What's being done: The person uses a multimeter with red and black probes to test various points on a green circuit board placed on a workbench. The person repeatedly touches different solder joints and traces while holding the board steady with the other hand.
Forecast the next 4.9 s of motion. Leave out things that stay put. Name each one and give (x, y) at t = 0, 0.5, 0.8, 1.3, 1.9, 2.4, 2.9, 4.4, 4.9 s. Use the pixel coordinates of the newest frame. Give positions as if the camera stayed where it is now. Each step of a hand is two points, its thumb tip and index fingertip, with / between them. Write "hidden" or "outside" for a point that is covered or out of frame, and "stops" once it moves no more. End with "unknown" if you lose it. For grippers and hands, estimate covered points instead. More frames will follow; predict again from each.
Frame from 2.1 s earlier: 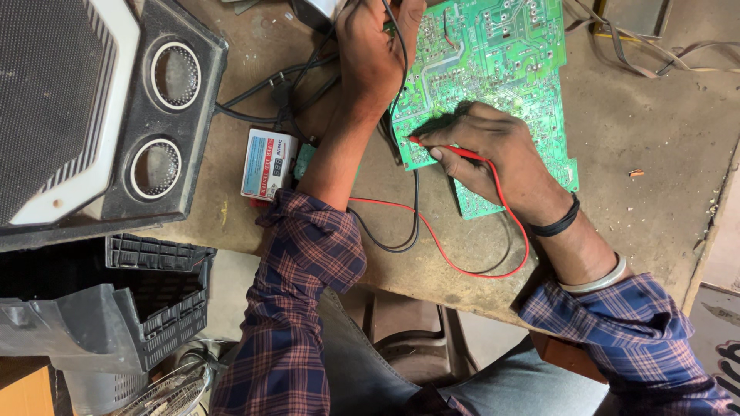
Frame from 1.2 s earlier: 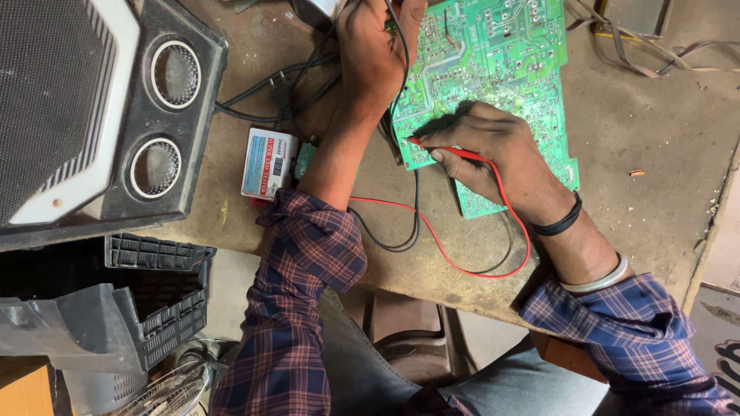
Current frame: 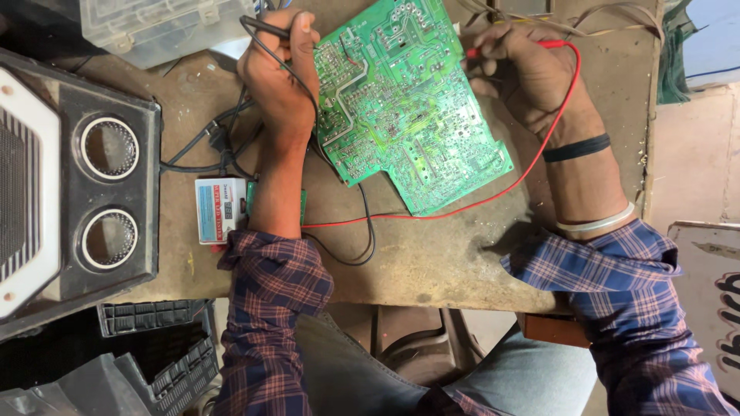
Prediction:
red multimeter probe: (520, 47) (519, 58) (517, 59) (473, 94) (511, 63) (493, 77) (477, 91) (495, 74) (481, 81)
right hand: (496, 42)/(489, 45) (489, 57)/(487, 70) (484, 59)/(480, 68) (455, 93)/(463, 82) (480, 61)/(470, 67) (463, 72)/(468, 78) (457, 89)/(462, 81) (463, 65)/(463, 68) (455, 70)/(447, 70)

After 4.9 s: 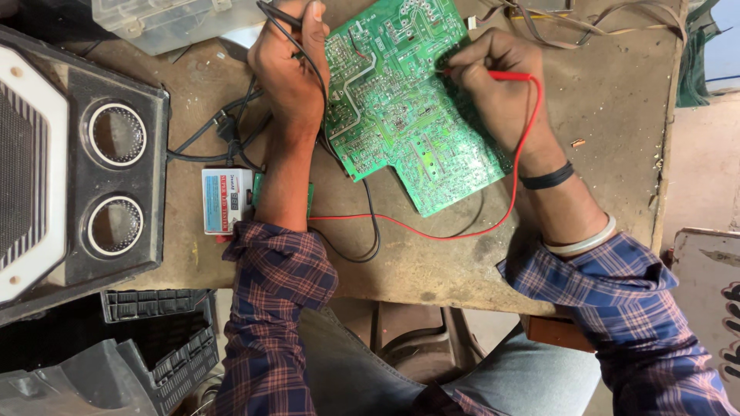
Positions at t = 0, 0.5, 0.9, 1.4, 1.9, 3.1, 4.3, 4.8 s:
red multimeter probe: (494, 75) (480, 80) (482, 78) (491, 68) (479, 79) (472, 81) (493, 75) (490, 72)
right hand: (468, 63)/(459, 63) (450, 70)/(446, 69) (454, 64)/(448, 64) (463, 52)/(456, 53) (456, 65)/(445, 64) (444, 67)/(440, 58) (478, 57)/(469, 56) (471, 52)/(465, 49)

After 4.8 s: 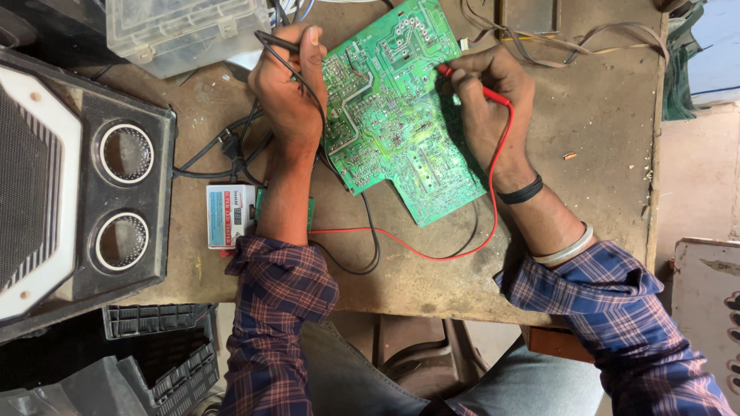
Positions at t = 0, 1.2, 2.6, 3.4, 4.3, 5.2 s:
red multimeter probe: (482, 90) (496, 78) (496, 76) (508, 80) stops
right hand: (464, 72)/(458, 69) (475, 54)/(465, 53) (476, 53)/(467, 52) (496, 58)/(482, 61) (501, 65)/(483, 65) (504, 62)/(485, 67)

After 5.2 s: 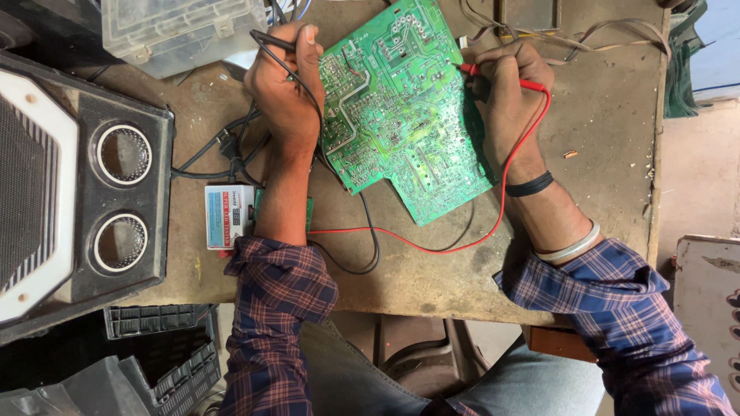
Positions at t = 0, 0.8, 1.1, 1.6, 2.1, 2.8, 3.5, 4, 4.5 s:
red multimeter probe: (509, 79) (494, 70) stops

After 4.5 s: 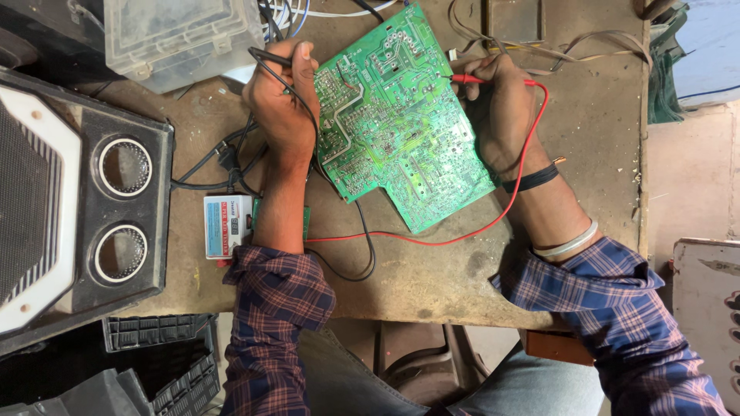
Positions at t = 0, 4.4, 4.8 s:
red multimeter probe: (482, 80) (382, 140) (415, 153)
black multimeter probe: (272, 58) hidden (281, 71)
left hand: (305, 46)/(305, 48) (286, 33)/(286, 40) (293, 52)/(293, 52)
right hand: (486, 65)/(475, 71) (355, 143)/(360, 125) (377, 142)/(381, 129)

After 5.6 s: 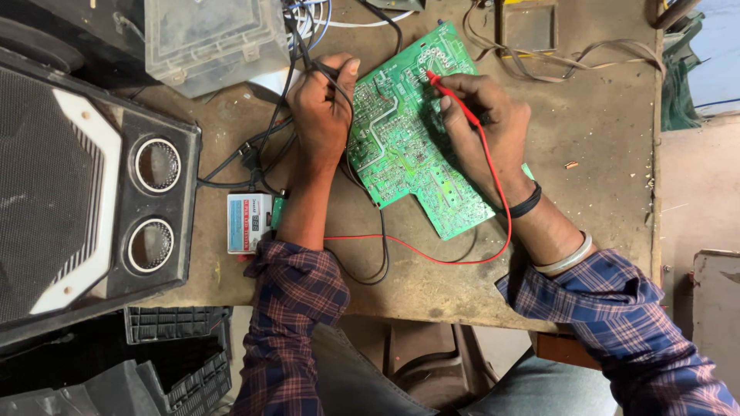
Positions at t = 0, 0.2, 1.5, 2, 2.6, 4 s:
red multimeter probe: (454, 99) (440, 111) (443, 112) (440, 108) (447, 109) (447, 110)
black multimeter probe: (325, 70) (326, 68) (348, 78) (349, 66) (344, 71) (402, 102)
left hand: (354, 63)/(349, 61) (352, 62)/(353, 61) (360, 78)/(353, 74) (361, 71)/(353, 71) (360, 85)/(355, 75) (391, 109)/(383, 107)
right hand: (444, 98)/(447, 82) (433, 113)/(430, 93) (433, 114)/(432, 96) (432, 111)/(431, 93) (438, 109)/(437, 92) (437, 109)/(436, 89)

